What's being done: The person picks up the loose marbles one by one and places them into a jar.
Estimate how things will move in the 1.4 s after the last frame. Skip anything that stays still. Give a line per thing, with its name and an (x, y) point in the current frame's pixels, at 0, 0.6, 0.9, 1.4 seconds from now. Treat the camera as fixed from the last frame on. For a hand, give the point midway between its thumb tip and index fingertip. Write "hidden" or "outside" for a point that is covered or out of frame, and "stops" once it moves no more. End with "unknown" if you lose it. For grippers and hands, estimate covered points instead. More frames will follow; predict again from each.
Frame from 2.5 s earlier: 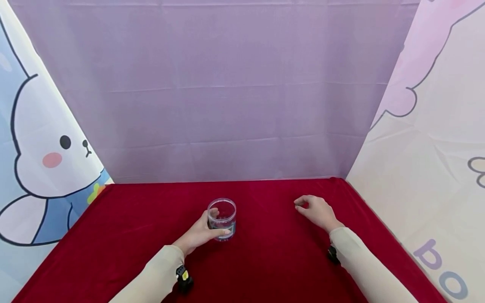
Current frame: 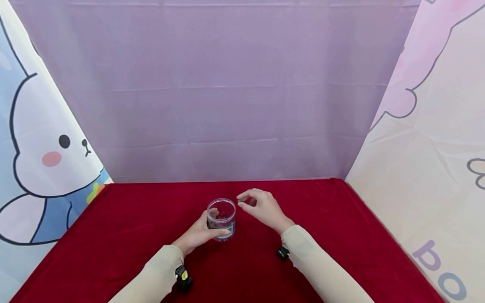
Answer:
right hand: (237, 203) (228, 205) (227, 206) unknown

